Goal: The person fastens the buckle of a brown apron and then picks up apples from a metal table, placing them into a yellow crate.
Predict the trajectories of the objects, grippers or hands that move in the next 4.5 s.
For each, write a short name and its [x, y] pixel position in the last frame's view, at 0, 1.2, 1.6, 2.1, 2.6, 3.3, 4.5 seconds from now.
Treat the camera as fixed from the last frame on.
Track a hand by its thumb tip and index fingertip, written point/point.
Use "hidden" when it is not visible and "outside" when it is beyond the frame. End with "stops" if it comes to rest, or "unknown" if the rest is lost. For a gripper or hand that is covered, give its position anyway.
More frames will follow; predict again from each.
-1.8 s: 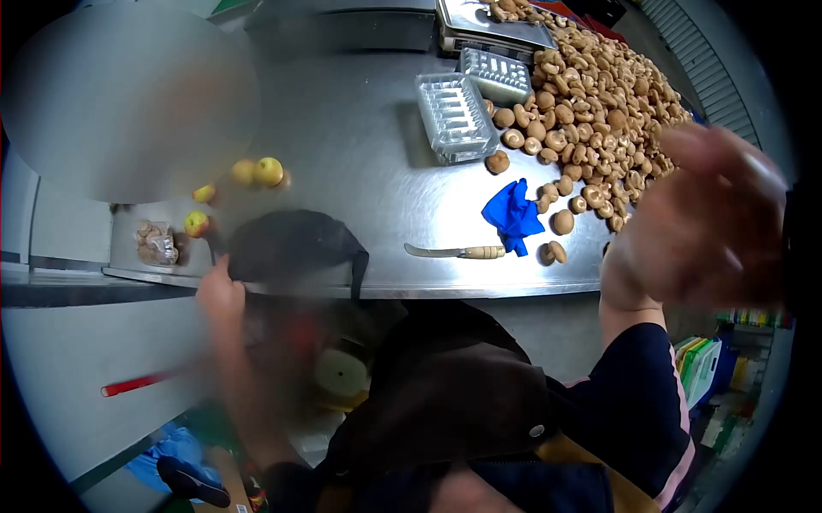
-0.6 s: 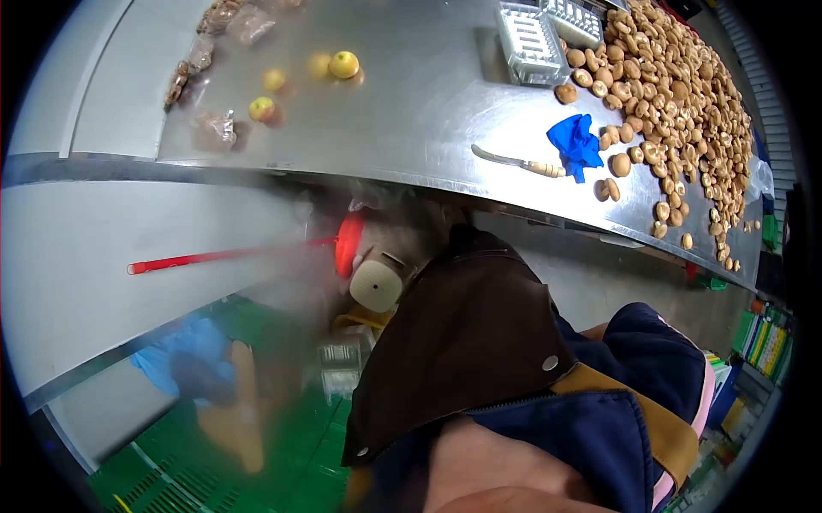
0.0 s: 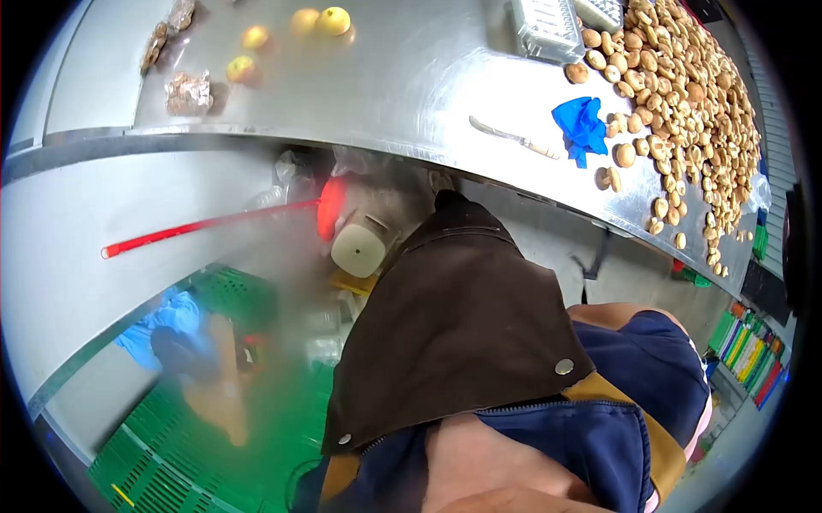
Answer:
black waist bag with buckle strap: [592, 267] [459, 276] [472, 272] [436, 269] [381, 297] [375, 319] [366, 334]
left hand: [341, 383]/[336, 382] [352, 316]/[360, 301] [378, 294]/[381, 283] [349, 309]/[354, 285] [366, 302]/[353, 293] [353, 322]/[361, 294] unknown
right hand: [565, 356]/[564, 359] [426, 271]/[409, 267] [476, 268]/[432, 281] [456, 284]/[415, 306] [376, 303]/[347, 288] [381, 326]/[365, 319] [375, 341]/[356, 343]

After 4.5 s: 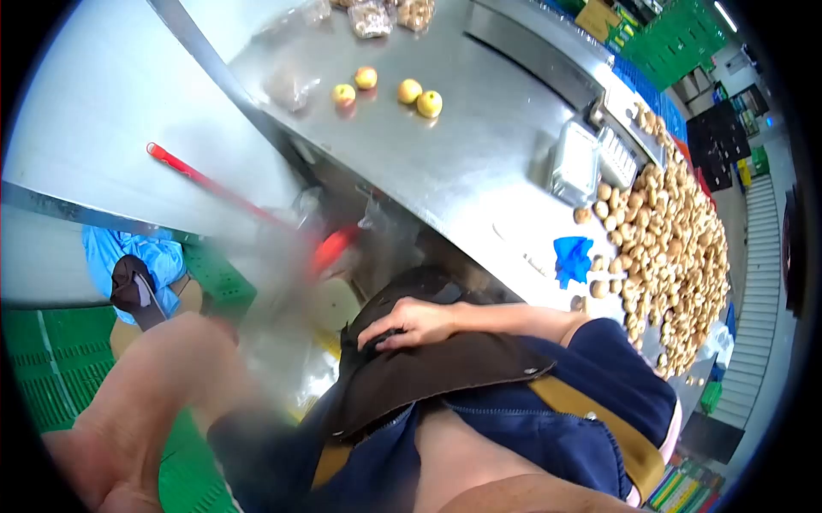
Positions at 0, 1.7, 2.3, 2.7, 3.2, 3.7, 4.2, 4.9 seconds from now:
black waist bag with buckle strap: [375, 341] hidden [387, 336] [383, 328] [391, 319] [393, 324] [418, 326] [461, 268]
right hand: [381, 349]/[362, 346] [387, 364]/[368, 355] [385, 343]/[369, 330] [383, 332]/[367, 317] [410, 260]/[382, 280] [365, 289]/[374, 317] [399, 266]/[400, 261] [454, 250]/[448, 253]

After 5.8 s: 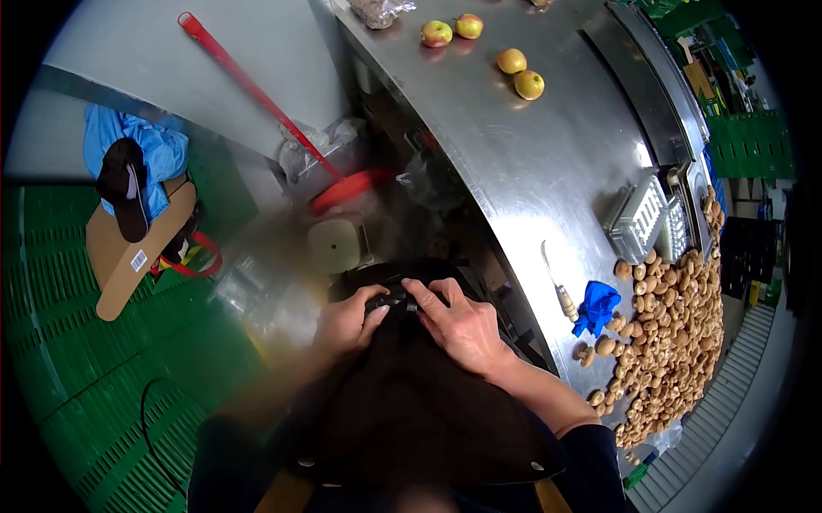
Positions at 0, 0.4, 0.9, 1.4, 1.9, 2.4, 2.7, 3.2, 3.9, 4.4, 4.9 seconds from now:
black waist bag with buckle strap: [394, 303] [396, 320] [409, 348] [404, 337] [398, 334] [408, 334] [403, 326] [420, 327] [443, 342] [449, 346] [455, 324]
left hand: [386, 309]/[383, 288] [391, 331]/[391, 306] [356, 358]/[371, 327] [310, 357]/[317, 335] [370, 351]/[377, 320] [387, 350]/[390, 323] [397, 343]/[395, 314] [403, 343]/[405, 317] [447, 361]/[446, 331] [447, 363]/[448, 336] [447, 336]/[445, 317]
right hand: [424, 314]/[409, 281] [424, 327]/[406, 293] [451, 357]/[453, 318] [501, 363]/[494, 343] [422, 353]/[421, 318] [429, 355]/[434, 325] [410, 340]/[417, 315] [445, 348]/[447, 314] [467, 338]/[477, 342] [475, 342]/[488, 360] [508, 337]/[512, 326]

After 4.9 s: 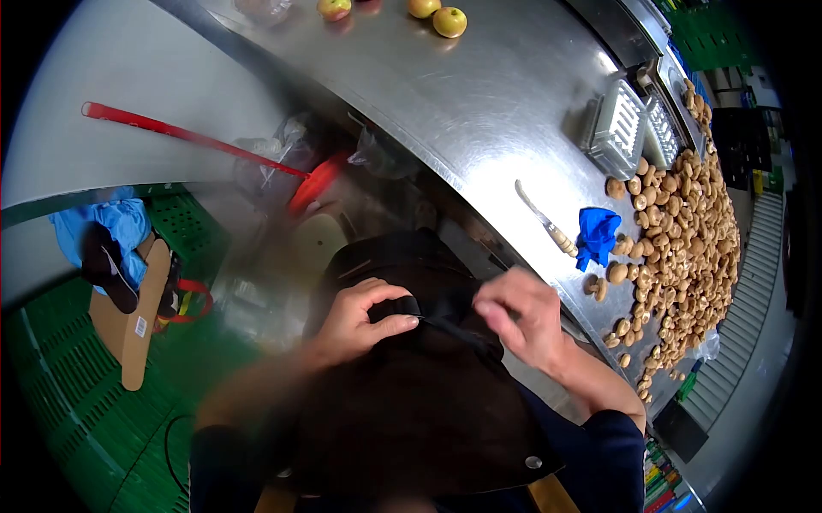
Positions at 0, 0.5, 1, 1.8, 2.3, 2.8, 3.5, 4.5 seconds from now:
black waist bag with buckle strap: [417, 309] [423, 306] [423, 300] [418, 295] [413, 295] [404, 292] [409, 300] [412, 308]
left hand: [414, 323]/[410, 302] [413, 309]/[411, 296] [412, 292]/[411, 295] [406, 293]/[415, 287] [399, 317]/[411, 276] [388, 306]/[390, 283] [400, 306]/[393, 293] [395, 316]/[397, 295]
right hand: [480, 310]/[480, 297] [445, 326]/[449, 313] [434, 311]/[441, 303] [425, 304]/[432, 298] [424, 301]/[430, 296] [420, 293]/[432, 293] [420, 309]/[432, 311] [445, 304]/[451, 299]

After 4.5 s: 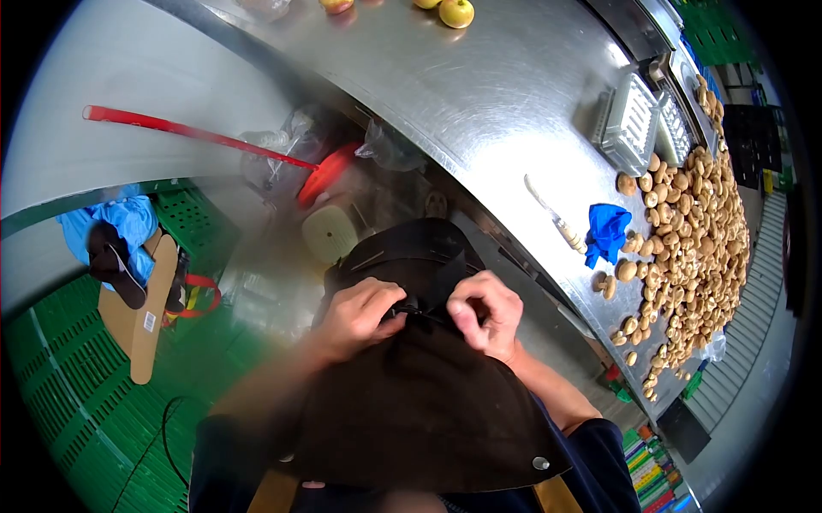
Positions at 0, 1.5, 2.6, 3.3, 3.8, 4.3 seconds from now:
black waist bag with buckle strap: [416, 308] [428, 303] [377, 317] [363, 311] [361, 317] [362, 322]
left hand: [400, 314]/[401, 295] [428, 322]/[430, 296] [360, 339]/[357, 301] [357, 330]/[341, 302] [366, 335]/[344, 311] [363, 338]/[343, 312]
right hand: [449, 304]/[456, 300] [456, 275]/[449, 261] [399, 332]/[398, 301] [379, 324]/[386, 297] [381, 326]/[383, 301] [381, 336]/[373, 309]

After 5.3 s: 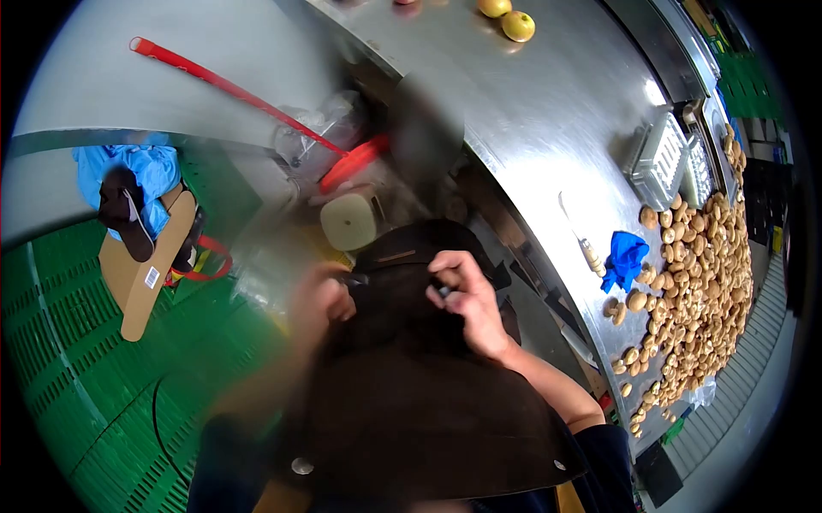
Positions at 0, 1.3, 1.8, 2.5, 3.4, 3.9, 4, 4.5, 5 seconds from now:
black waist bag with buckle strap: [439, 287] [391, 266] [402, 266] [402, 285] [393, 292] [395, 292] [395, 292] [396, 303] [397, 302]
left hand: [335, 281]/[345, 268] [367, 252]/[384, 264] [367, 273]/[366, 269] [378, 298]/[384, 272] [366, 295]/[374, 279] [373, 299]/[381, 289] [372, 298]/[379, 290] [377, 305]/[382, 296] [388, 312]/[393, 294]
right hand: [446, 299]/[436, 265] [407, 269]/[406, 260] [425, 267]/[421, 253] [428, 296]/[416, 272] [395, 311]/[393, 270] [405, 318]/[398, 270] [404, 316]/[396, 273] [399, 320]/[395, 286] [402, 319]/[410, 307]

